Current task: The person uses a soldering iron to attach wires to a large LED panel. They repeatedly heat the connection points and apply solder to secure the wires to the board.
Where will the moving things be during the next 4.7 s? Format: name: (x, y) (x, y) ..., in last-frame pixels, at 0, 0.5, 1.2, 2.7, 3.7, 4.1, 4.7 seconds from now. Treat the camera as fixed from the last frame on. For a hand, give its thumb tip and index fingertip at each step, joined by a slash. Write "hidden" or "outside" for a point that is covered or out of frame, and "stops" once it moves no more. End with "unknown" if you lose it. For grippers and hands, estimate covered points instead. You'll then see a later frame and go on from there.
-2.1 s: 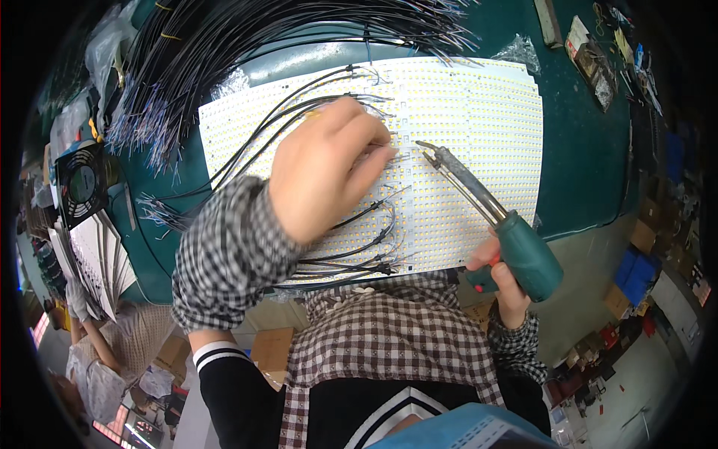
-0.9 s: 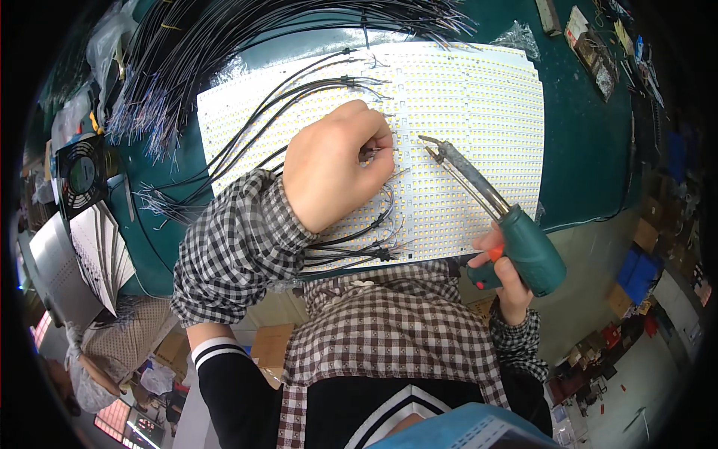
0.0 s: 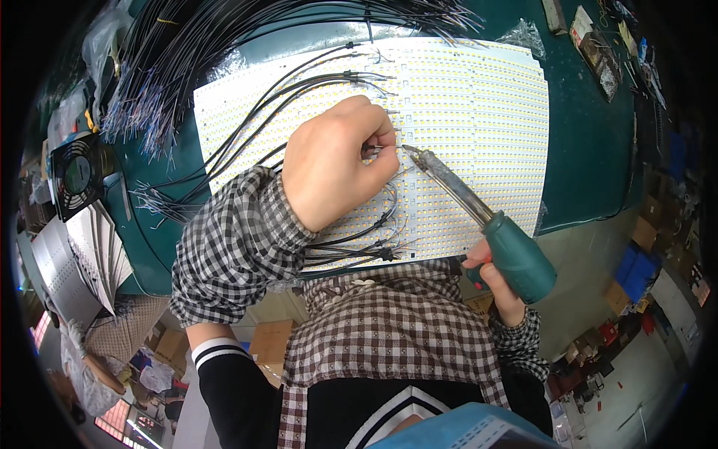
green soldering gun: (497, 228) (504, 229) (521, 230) (491, 237) (513, 235) (510, 222) (516, 229)
left hand: (386, 150)/(380, 146) (386, 148)/(380, 143) (381, 173)/(387, 163) (388, 163)/(380, 160) (384, 214)/(377, 196) (379, 184)/(382, 178) (383, 167)/(378, 163)
right hand: (468, 268)/(478, 236) (484, 266)/(483, 240) (505, 269)/(496, 223) (464, 276)/(474, 243) (498, 273)/(491, 227) (497, 259)/(487, 215) (500, 267)/(493, 220)

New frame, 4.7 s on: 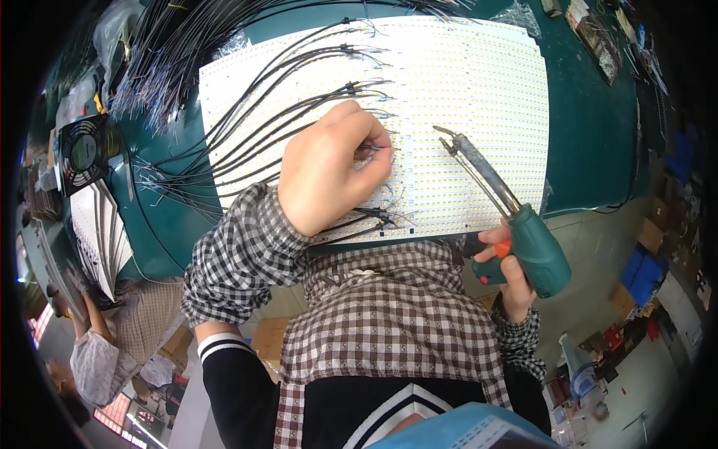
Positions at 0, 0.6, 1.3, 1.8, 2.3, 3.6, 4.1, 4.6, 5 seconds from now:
green soldering gun: (522, 221) (505, 233) (495, 236) (503, 235) (513, 227) (494, 231) (493, 233) (502, 231) (506, 225)
left hand: (383, 152)/(378, 147) (386, 156)/(381, 151) (389, 155)/(381, 151) (388, 159)/(383, 152) (385, 173)/(381, 166) (385, 159)/(380, 155) (386, 160)/(381, 154) (382, 167)/(379, 157) (380, 200)/(373, 188)
right hand: (505, 260)/(497, 213) (488, 270)/(484, 242) (469, 273)/(483, 235) (475, 273)/(486, 240) (496, 266)/(491, 220) (469, 268)/(480, 234) (468, 268)/(480, 234) (489, 268)/(484, 227) (489, 264)/(485, 220)

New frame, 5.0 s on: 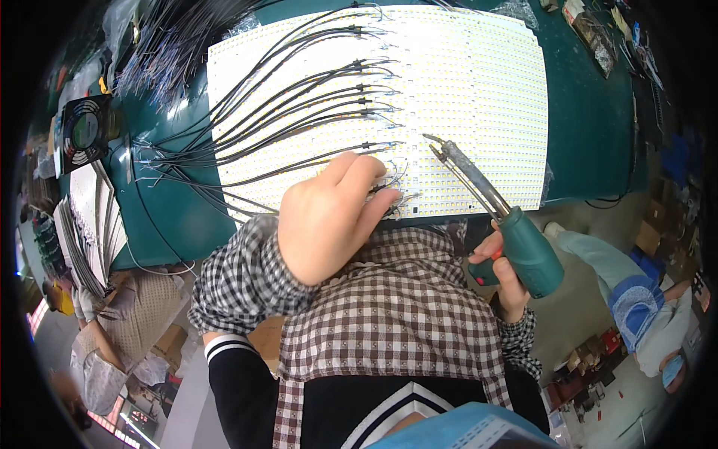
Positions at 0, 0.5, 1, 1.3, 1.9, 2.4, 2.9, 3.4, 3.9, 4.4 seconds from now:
green soldering gun: (512, 223) (517, 225) (517, 227) (513, 228) (498, 238) (492, 237) (499, 239) (527, 224) (524, 222) (521, 229)
left hand: (385, 192)/(378, 179) (384, 166)/(382, 156) (384, 158)/(381, 150) (386, 160)/(385, 154) (386, 157)/(381, 153) (388, 159)/(382, 154) (389, 158)/(384, 154) (395, 180)/(387, 170) (378, 207)/(373, 187) (373, 187)/(373, 177)
right hand: (494, 262)/(490, 218) (500, 262)/(494, 217) (500, 264)/(494, 219) (497, 265)/(492, 221) (471, 275)/(479, 244) (466, 273)/(476, 240) (471, 274)/(480, 242) (512, 258)/(506, 221) (510, 259)/(506, 226) (508, 267)/(500, 225)

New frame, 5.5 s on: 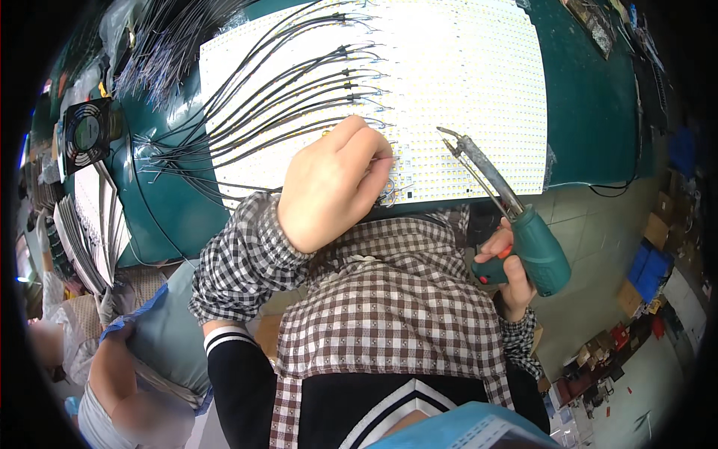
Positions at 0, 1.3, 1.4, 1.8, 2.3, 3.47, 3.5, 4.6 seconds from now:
green soldering gun: (524, 221) (492, 239) (492, 239) (490, 239) (503, 238) (514, 233) (514, 233) (494, 246)
left hand: (381, 163)/(379, 158) (384, 163)/(378, 159) (384, 163)/(378, 159) (384, 163)/(378, 158) (384, 167)/(377, 161) (382, 182)/(386, 174) (381, 180)/(384, 174) (384, 174)/(382, 172)
right hand: (509, 260)/(499, 213) (467, 277)/(473, 254) (466, 276)/(472, 256) (465, 276)/(471, 258) (482, 272)/(484, 244) (498, 269)/(488, 236) (498, 269)/(488, 237) (467, 283)/(473, 256)

